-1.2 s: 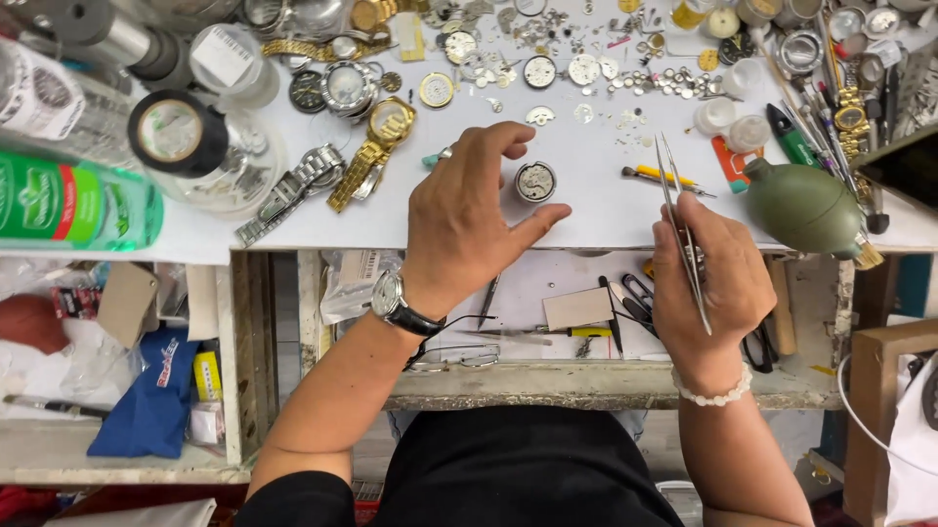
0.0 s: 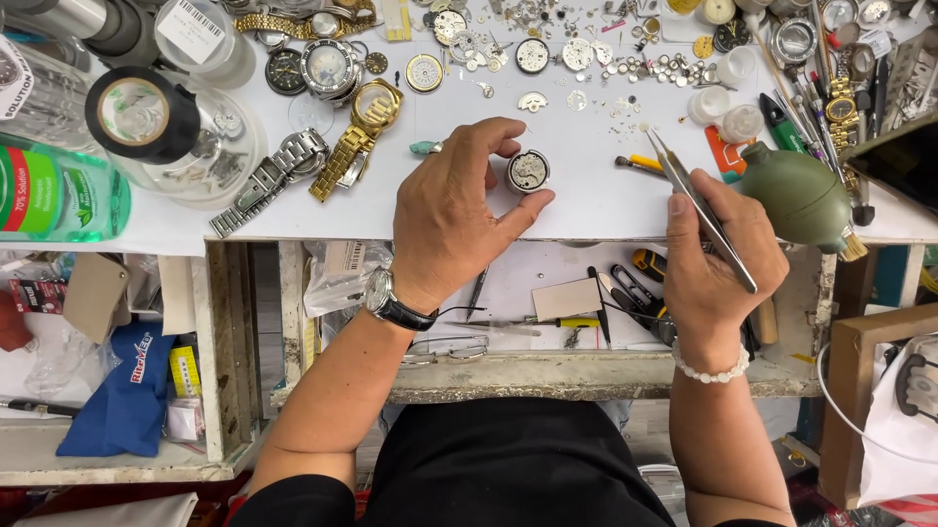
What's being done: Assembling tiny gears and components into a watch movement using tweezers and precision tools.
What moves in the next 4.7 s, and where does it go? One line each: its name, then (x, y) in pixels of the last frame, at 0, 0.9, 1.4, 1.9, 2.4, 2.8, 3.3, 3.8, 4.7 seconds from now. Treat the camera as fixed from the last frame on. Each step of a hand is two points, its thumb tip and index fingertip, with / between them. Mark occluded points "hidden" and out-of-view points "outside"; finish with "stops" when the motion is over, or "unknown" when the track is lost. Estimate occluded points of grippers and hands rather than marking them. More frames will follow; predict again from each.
metal tweezers: (703, 214) hidden hidden (656, 182) (673, 180) (624, 234) (537, 293) (383, 318) (489, 246)
green cleaning putty: (424, 148) (424, 148) (424, 148) (424, 148) (424, 148) (424, 148) (424, 148) (392, 129) hidden
tiny round watch gear: (643, 127) hidden hidden hidden (630, 92) (560, 148) (554, 153) stops
left hand: (544, 193)/(514, 136) (416, 332)/(349, 272) outside (511, 192)/(467, 104) (536, 172)/(488, 63) (522, 169)/(479, 65) (521, 276)/(530, 248) (414, 313)/(410, 288) (512, 222)/(510, 220)

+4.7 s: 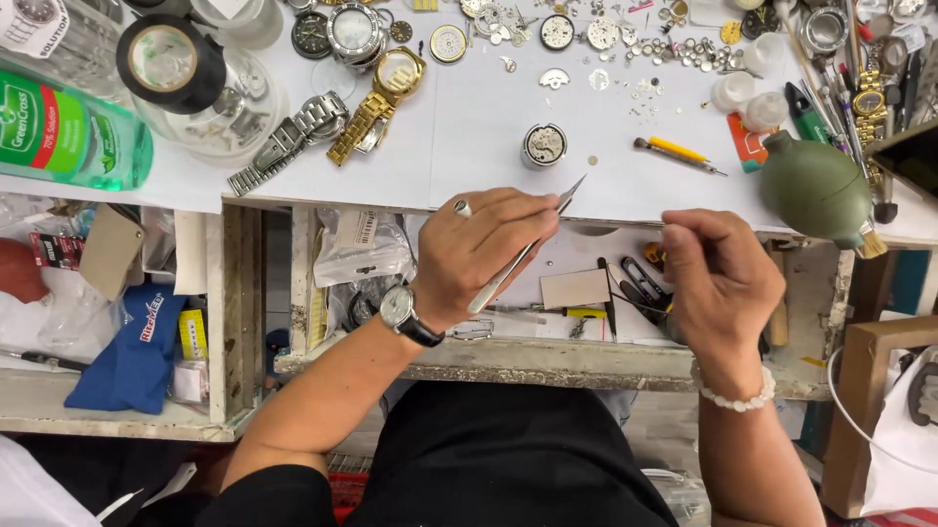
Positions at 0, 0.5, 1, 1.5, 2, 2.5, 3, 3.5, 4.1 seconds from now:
metal tweezers: (526, 246) (535, 229) (530, 229) (532, 231) (532, 233) (531, 234) (525, 237) (506, 284) (510, 244)
green cleaning putty: hidden hidden hidden (596, 145) (603, 150) (611, 155) (595, 165) stops
left hand: (550, 224)/(550, 222) (554, 217)/(565, 205) (553, 210)/(559, 206) (555, 218)/(562, 208) (554, 216)/(561, 208) (554, 217)/(562, 206) (547, 214)/(550, 209) (535, 265)/(524, 256) (531, 229)/(538, 217)
right hand: (674, 224)/(671, 219) (650, 162)/(635, 142) (624, 152)/(607, 143) (615, 153)/(603, 146) (613, 151)/(601, 144) (630, 153)/(622, 142) (611, 167)/(592, 155) (605, 160)/(597, 156) (611, 168)/(598, 153)

